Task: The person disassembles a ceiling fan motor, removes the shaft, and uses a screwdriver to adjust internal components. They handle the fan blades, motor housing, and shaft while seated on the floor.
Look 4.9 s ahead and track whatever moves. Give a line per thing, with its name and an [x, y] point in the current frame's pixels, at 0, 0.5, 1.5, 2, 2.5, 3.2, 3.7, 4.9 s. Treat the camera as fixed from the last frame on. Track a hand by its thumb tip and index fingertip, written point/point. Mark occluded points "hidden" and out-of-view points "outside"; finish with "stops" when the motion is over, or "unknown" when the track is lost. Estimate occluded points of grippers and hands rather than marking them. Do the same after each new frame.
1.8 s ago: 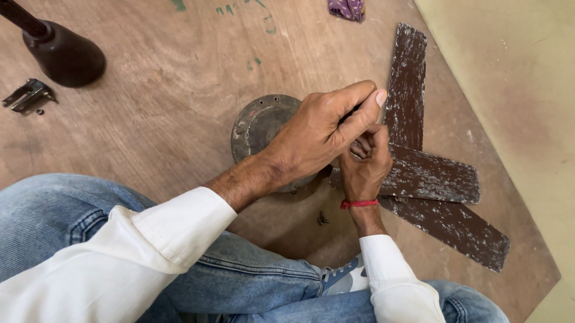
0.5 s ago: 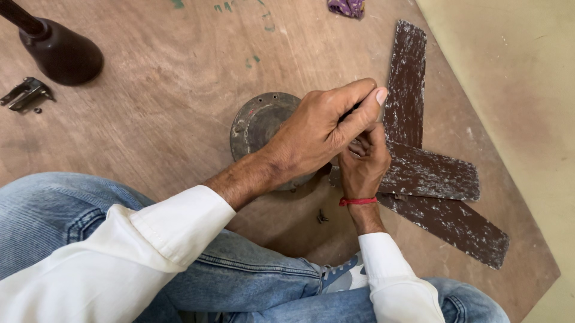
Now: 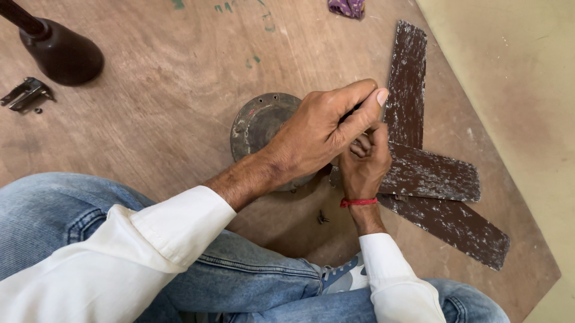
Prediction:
left hand: [380, 101]/[366, 119] [381, 102]/[369, 122] [381, 102]/[367, 121] [382, 103]/[366, 122] [374, 93]/[357, 104] [367, 103]/[348, 121] [370, 105]/[349, 120] [368, 112]/[346, 125]
right hand: [342, 132]/[360, 123] [343, 131]/[362, 116] [341, 129]/[355, 123] [340, 131]/[357, 126] [347, 127]/[357, 116] [351, 133]/[357, 127] [348, 136]/[356, 132] [342, 137]/[353, 135]

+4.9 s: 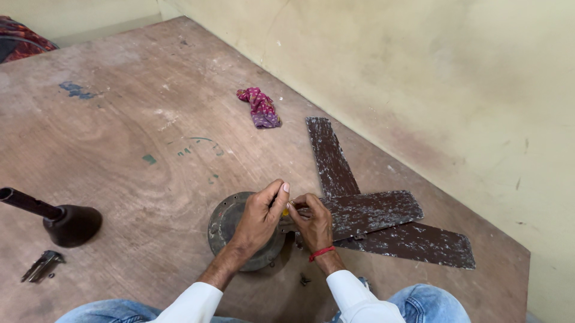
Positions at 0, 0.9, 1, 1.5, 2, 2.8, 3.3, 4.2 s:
right hand: [289, 206]/[296, 202] [289, 205]/[290, 193] [291, 204]/[291, 192] [290, 204]/[291, 196] [289, 205]/[294, 198] [296, 199]/[298, 192] [296, 222]/[292, 223] [307, 278]/[310, 263]

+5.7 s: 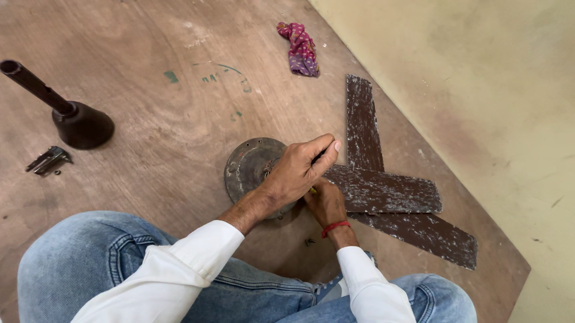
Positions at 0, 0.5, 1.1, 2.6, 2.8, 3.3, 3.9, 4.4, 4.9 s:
yellow-handled screwdriver: [313, 190] [313, 190] [313, 190] [320, 184] [321, 180] [329, 171] [325, 173] hidden hidden
right hand: [304, 189]/[308, 184] [303, 189]/[308, 182] [301, 189]/[307, 183] [325, 172]/[328, 163] [324, 174]/[329, 158] [320, 175]/[327, 161] [319, 177]/[322, 164] [320, 177]/[321, 165] [316, 177]/[324, 168]

